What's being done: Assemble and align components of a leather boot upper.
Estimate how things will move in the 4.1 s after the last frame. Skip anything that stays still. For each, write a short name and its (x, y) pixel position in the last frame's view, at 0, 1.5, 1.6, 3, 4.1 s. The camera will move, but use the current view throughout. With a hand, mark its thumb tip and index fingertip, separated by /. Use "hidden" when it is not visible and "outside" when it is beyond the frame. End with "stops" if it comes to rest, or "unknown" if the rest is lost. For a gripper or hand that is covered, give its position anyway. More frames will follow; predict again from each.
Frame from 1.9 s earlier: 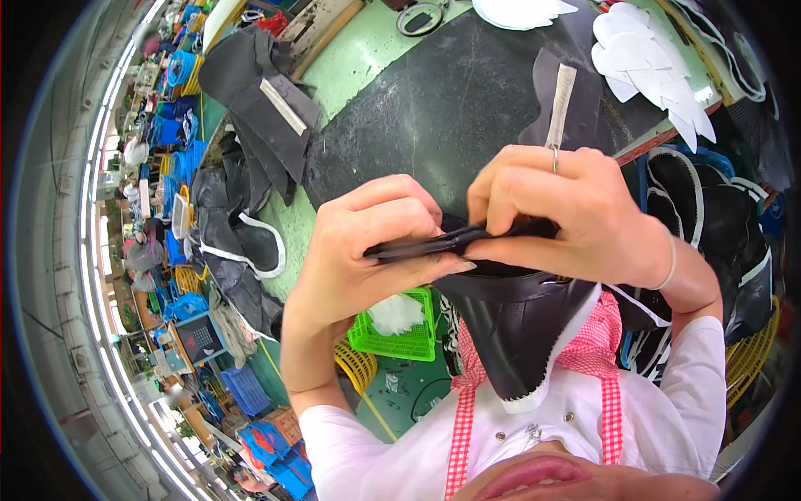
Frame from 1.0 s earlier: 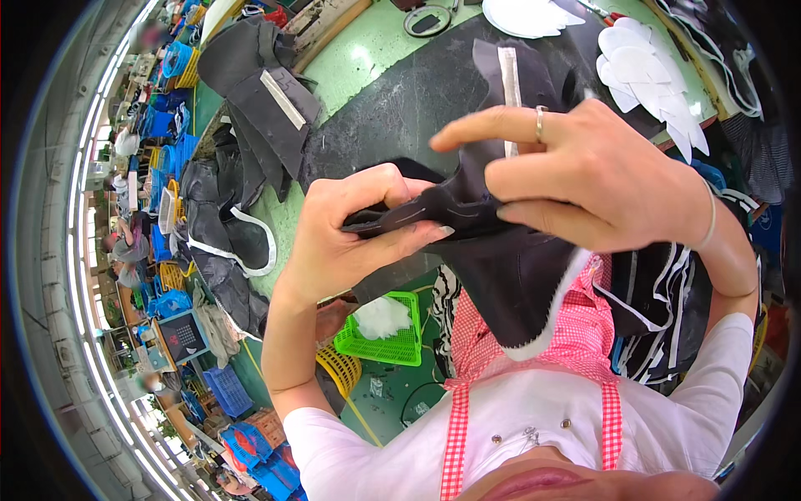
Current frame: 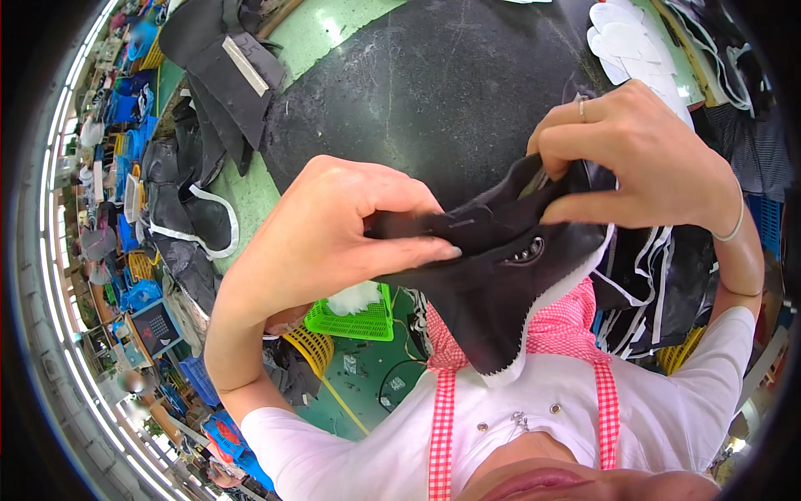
black leather boot upper with white trim: (501, 269) (512, 268) (514, 266) (418, 39) (435, 156)
left hand: (434, 257)/(433, 226) (492, 252)/(479, 227) (490, 250)/(481, 224) (373, 32)/(379, 9) (432, 98)/(422, 64)
right hand: (560, 215)/(579, 179) (590, 188)/(607, 160) (589, 188)/(607, 162) (471, 21)/outside (512, 169)/(487, 131)

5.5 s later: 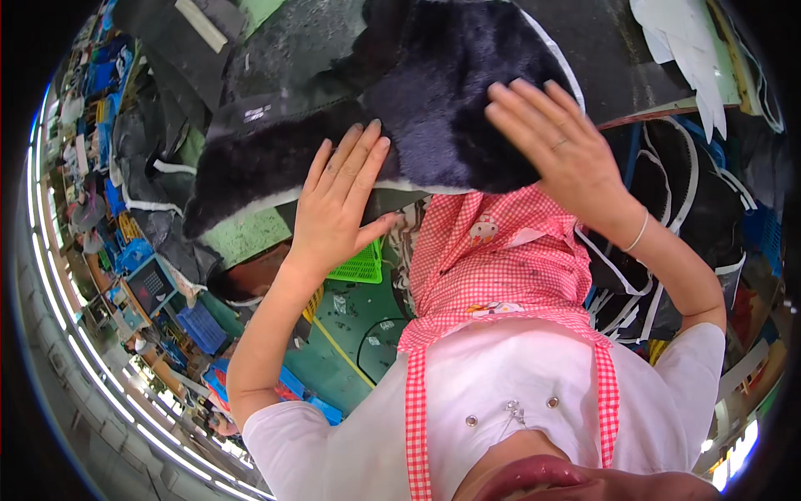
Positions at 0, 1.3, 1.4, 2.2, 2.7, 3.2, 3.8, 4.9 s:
black leather boot upper with white trim: (394, 113) (437, 217) (446, 213) (495, 215) stops
black leather boot upper with white trim: (153, 163) (153, 163) (153, 163) (153, 163) (153, 163) (153, 163) (153, 163) (282, 45)
white half-moon toe stiffener: hidden hidden hidden outside outside hidden outside (359, 53)
left hand: (405, 216)/(397, 142) (373, 244)/(388, 190) (391, 243)/(405, 195) (445, 260)/(462, 218) outside outside (154, 147)/(144, 160) (239, 83)/(287, 68)
right hand: (532, 157)/(486, 116) (572, 204)/(567, 168) (548, 176)/(558, 160) outside outside unknown

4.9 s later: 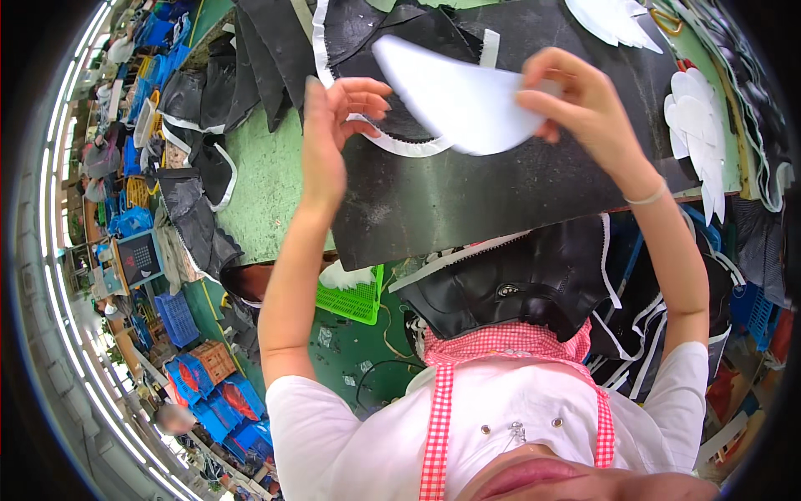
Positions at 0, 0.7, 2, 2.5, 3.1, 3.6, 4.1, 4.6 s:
black leather boot upper with white trim: (394, 69) (387, 57) (492, 90) (495, 101) (522, 159) (546, 157) (555, 143) (543, 204)
white half-moon toe stiffener: (461, 103) (413, 110) (554, 154) (554, 154) (554, 154) (554, 154) (554, 154) (631, 246)
white notched heel stiffener: hidden hidden (694, 123) (709, 135) (608, 98) (478, 152) (465, 147) (480, 181)
left hand: (347, 86)/(386, 91) (385, 121)/(363, 91) (665, 227)/(691, 175) (471, 114)/(506, 97) (482, 152)/(501, 143) (435, 128)/(430, 140) (452, 187)/(467, 124) (449, 221)/(446, 205)
right hand: (526, 93)/(530, 88) (460, 103)/(467, 79) (707, 125)/(713, 122) (733, 174)/(729, 150) (666, 126)/(643, 120) (526, 144)/(544, 166) (489, 175)/(495, 145) (524, 218)/(492, 197)

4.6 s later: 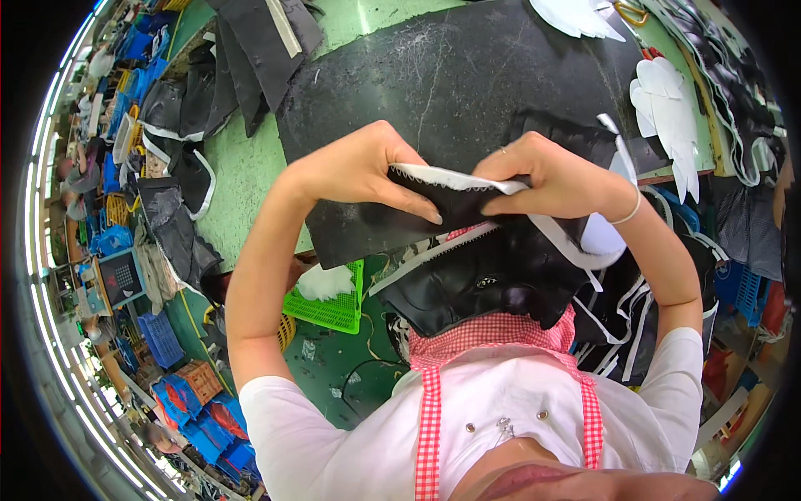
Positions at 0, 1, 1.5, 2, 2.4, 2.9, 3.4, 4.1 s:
black leather boot upper with white trim: (513, 194) (543, 142) (462, 119) (463, 137) (481, 123) (481, 123) (476, 140) (536, 224)
stack of grey lining pieces: (265, 50) (265, 50) (265, 50) (244, 7) outside stops
grey fur-backed lining piece: hidden hidden hidden hidden hidden outside (300, 63) (340, 65)
left hand: (423, 218)/(419, 202) (524, 53)/(521, 29) (267, 10)/(252, 3) (223, 1)/(245, 9) (432, 14)/(434, 43) outside (343, 59)/(350, 20) (468, 173)/(473, 153)
right hand: (495, 210)/(463, 191) (611, 166)/(572, 175) (578, 173)/(568, 164) (505, 96)/(488, 56) (543, 2)/outside (440, 22)/outside (446, 94)/(454, 65) (497, 174)/(511, 136)

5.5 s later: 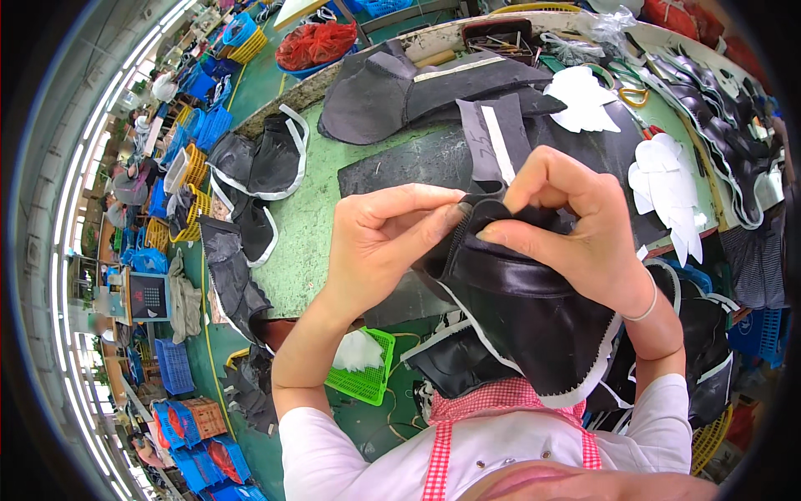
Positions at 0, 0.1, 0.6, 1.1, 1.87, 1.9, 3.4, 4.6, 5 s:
black leather boot upper with white trim: (532, 301) (534, 300) (533, 289) (512, 306) (517, 305) (517, 306) (504, 284) (501, 325) (504, 337)
grey fur-backed lining piece: (494, 150) (496, 150) (493, 151) (497, 183) (552, 177) (555, 175) (539, 163) (537, 280) (532, 281)
left hand: (447, 219)/(463, 196) (454, 221)/(469, 197) (454, 217)/(468, 200) (438, 242)/(436, 227) (409, 248)/(390, 237) (418, 254)/(402, 240) (424, 253)/(410, 253) (432, 321)/(459, 288) (459, 324)/(468, 304)
right hand: (493, 228)/(510, 210) (498, 231)/(515, 212) (501, 224)/(516, 202) (525, 249)/(552, 229) (525, 264)/(559, 250) (525, 263)/(559, 247) (510, 258)/(541, 234) (541, 304)/(573, 283) (552, 309)/(573, 286)

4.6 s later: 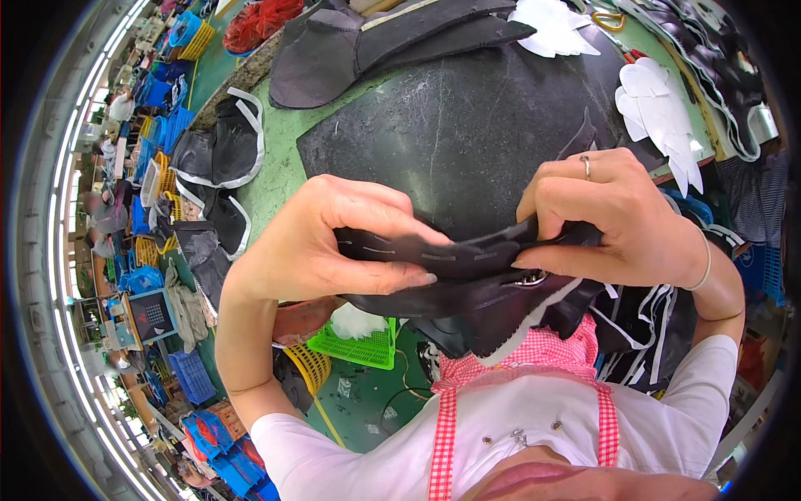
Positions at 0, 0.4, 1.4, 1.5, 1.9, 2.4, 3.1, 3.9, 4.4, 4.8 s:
black leather boot upper with white trim: (488, 288) (495, 300) (530, 295) (525, 294) (519, 281) (507, 281) (516, 264) (527, 266) outside (459, 81)
grey fur-backed lining piece: (526, 228) (520, 229) (536, 231) (538, 225) (539, 207) (533, 205) (542, 184) (528, 189) outside (420, 27)
left hand: (411, 290)/(435, 248) (444, 288)/(450, 264) (466, 288)/(467, 256) (465, 281)/(468, 248) (469, 254)/(483, 221) (509, 249)/(476, 229) (486, 236)/(463, 227) (502, 232)/(503, 203) outside (379, 88)/(386, 71)
right hand: (535, 254)/(570, 227) (549, 258)/(570, 230) (581, 239)/(595, 214) (578, 240)/(593, 215) (562, 232)/(581, 212) (552, 225)/(584, 213) (590, 185)/(600, 167) (562, 205)/(566, 178) (538, 100)/(558, 6) (507, 108)/(501, 81)

